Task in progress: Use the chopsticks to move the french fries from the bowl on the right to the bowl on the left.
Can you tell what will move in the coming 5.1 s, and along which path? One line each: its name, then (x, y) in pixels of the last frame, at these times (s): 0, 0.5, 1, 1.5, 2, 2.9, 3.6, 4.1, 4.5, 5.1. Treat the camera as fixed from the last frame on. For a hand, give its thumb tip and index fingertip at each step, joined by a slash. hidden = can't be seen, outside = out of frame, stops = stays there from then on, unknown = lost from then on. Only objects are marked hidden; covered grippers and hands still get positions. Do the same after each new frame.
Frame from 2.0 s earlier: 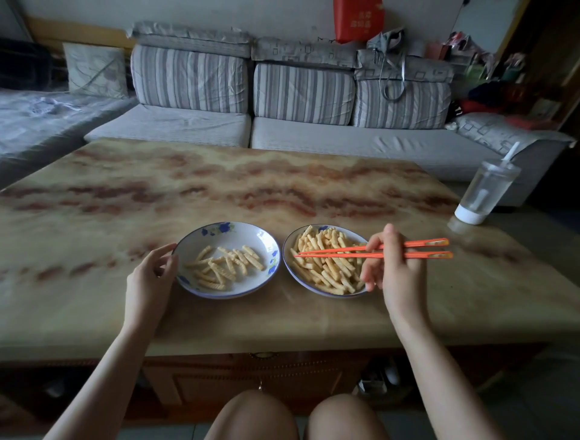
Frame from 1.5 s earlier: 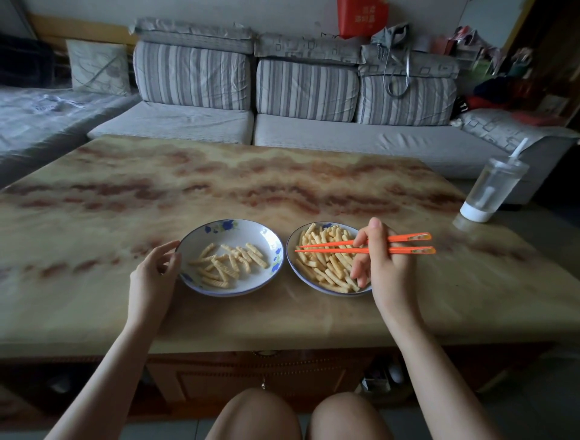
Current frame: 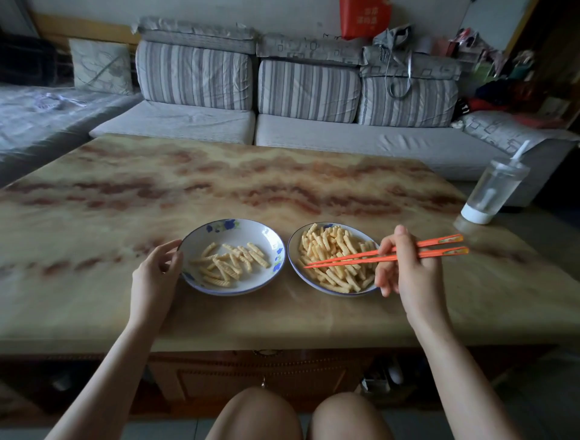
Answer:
pair of orange chopsticks: (388, 254) (387, 257) (305, 239) (300, 235) (384, 251) (320, 232) (375, 226) (416, 235) (406, 238) (366, 229)
pale french fry: (305, 261) (302, 260) (231, 245) (221, 245) stops
pale french fry: hidden hidden hidden hidden (307, 260) (244, 237) (234, 246) stops
pale french fry: hidden hidden hidden hidden hidden hidden hidden (326, 237) (323, 237) (282, 229)
right hand: (401, 227)/(383, 254) (402, 232)/(384, 257) (322, 213)/(305, 238) (314, 212)/(295, 234) (394, 225)/(375, 252) (338, 207)/(319, 232) (394, 205)/(373, 225) (435, 213)/(412, 235) (421, 215)/(400, 238) (388, 207)/(369, 226)

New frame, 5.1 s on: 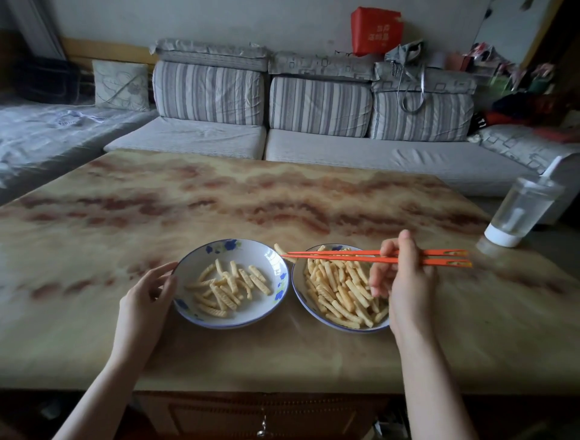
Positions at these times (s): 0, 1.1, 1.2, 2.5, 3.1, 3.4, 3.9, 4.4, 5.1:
pair of orange chopsticks: (379, 257) (419, 263) (426, 265) (355, 265) (394, 266) (391, 266) (422, 261) (343, 267) (391, 267)
pale french fry: (285, 253) (220, 272) (220, 272) (220, 272) (220, 272) (220, 272) hidden hidden hidden
pale french fry: hidden (330, 272) (330, 272) (253, 291) stops
pale french fry: hidden hidden hidden hidden hidden (310, 268) (321, 245) (254, 277) (257, 283)
right hand: (404, 233)/(382, 254) (437, 237)/(411, 263) (445, 238)/(419, 266) (373, 238)/(352, 265) (408, 239)/(386, 265) (406, 239)/(382, 267) (449, 239)/(420, 261) (369, 238)/(346, 267) (409, 241)/(386, 266)

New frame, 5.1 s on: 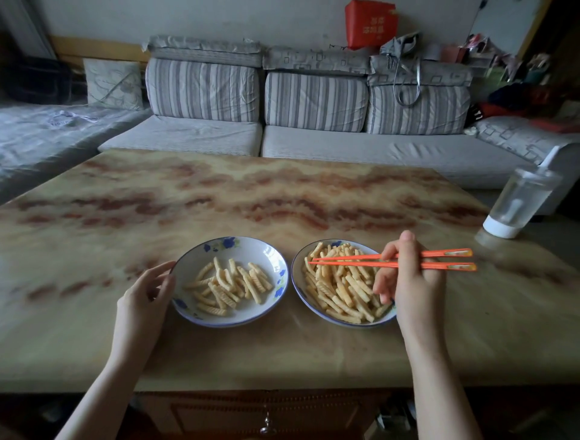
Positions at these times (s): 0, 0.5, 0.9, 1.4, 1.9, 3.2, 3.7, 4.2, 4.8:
pair of orange chopsticks: (392, 260) (396, 258) (352, 261) (392, 256) (387, 255) (338, 254) (382, 254) (382, 253) (309, 267)
pale french fry: (309, 266) (306, 251) (259, 258) (258, 271) (258, 271) (258, 271) (258, 271) (258, 271) hidden
pale french fry: hidden (317, 251) (317, 251) (316, 251) (315, 251) (235, 267) (235, 267) (235, 267) hidden
pale french fry: hidden hidden hidden hidden hidden hidden (307, 263) (296, 244) (227, 270)
right hand: (409, 234)/(387, 260) (418, 232)/(394, 258) (377, 233)/(354, 263) (414, 234)/(388, 257) (402, 231)/(380, 256) (353, 231)/(329, 256) (395, 227)/(375, 256) (401, 230)/(378, 253) (325, 240)/(303, 271)

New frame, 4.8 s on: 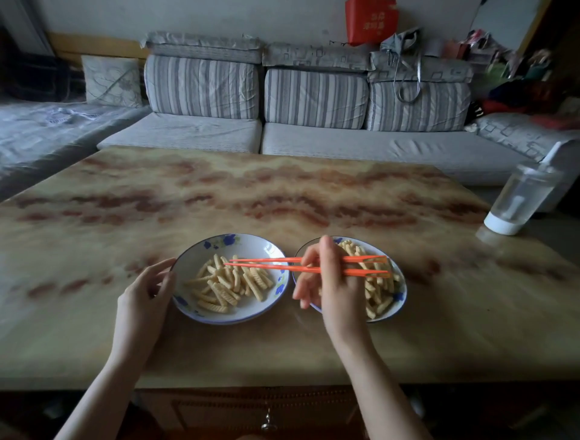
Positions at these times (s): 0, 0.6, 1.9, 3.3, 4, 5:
pair of orange chopsticks: (310, 264) (408, 253) (397, 252) (376, 256) (332, 257) (400, 262)
pale french fry: hidden (316, 258) (307, 250) (242, 269) hidden hidden
pale french fry: hidden hidden hidden (308, 254) (242, 263) (242, 263)
right hand: (326, 237)/(304, 268) (424, 225)/(399, 253) (417, 224)/(391, 254) (388, 229)/(366, 257) (348, 232)/(324, 258) (413, 234)/(392, 262)

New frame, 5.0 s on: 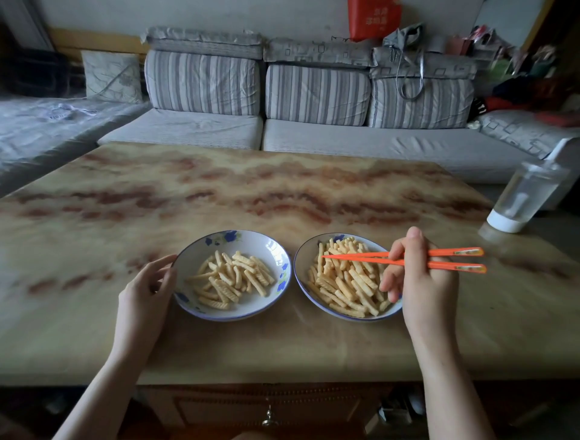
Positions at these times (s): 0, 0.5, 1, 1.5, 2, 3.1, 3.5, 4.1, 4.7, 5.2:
pair of orange chopsticks: (404, 259) (400, 259) (385, 254) (351, 254) (432, 265) (339, 261) (415, 261) (417, 259) (327, 265) (416, 267)
pale french fry: (321, 256) (325, 259) (289, 240) (236, 263) (236, 263) hidden hidden hidden hidden hidden
pale french fry: hidden hidden hidden hidden (317, 265) (240, 278) (245, 279) (245, 279) hidden hidden
pale french fry: hidden hidden hidden hidden hidden hidden (317, 259) (315, 262) (233, 275) (233, 275)
right hand: (418, 231)/(395, 259) (405, 232)/(387, 263) (409, 231)/(384, 255) (369, 229)/(344, 256) (454, 234)/(430, 262) (366, 231)/(342, 260) (441, 233)/(418, 258) (441, 231)/(418, 258) (352, 234)/(331, 263) (435, 236)/(413, 264)

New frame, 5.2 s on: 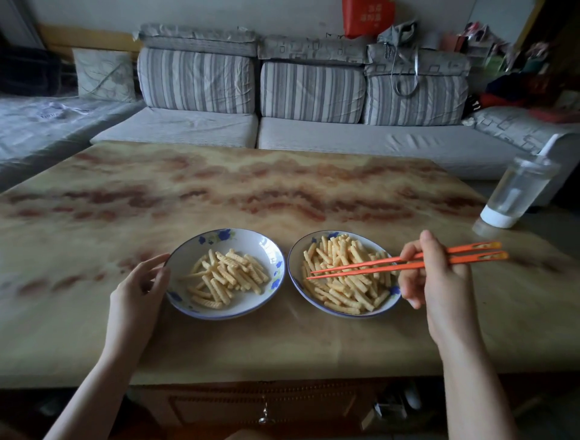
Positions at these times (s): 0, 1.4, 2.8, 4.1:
pair of orange chopsticks: (408, 263) (380, 254) (382, 255) (387, 254)
pale french fry: hidden (309, 265) (277, 247) (240, 262)
right hand: (427, 232)/(405, 260) (405, 227)/(382, 252) (410, 229)/(387, 255) (402, 228)/(379, 252)

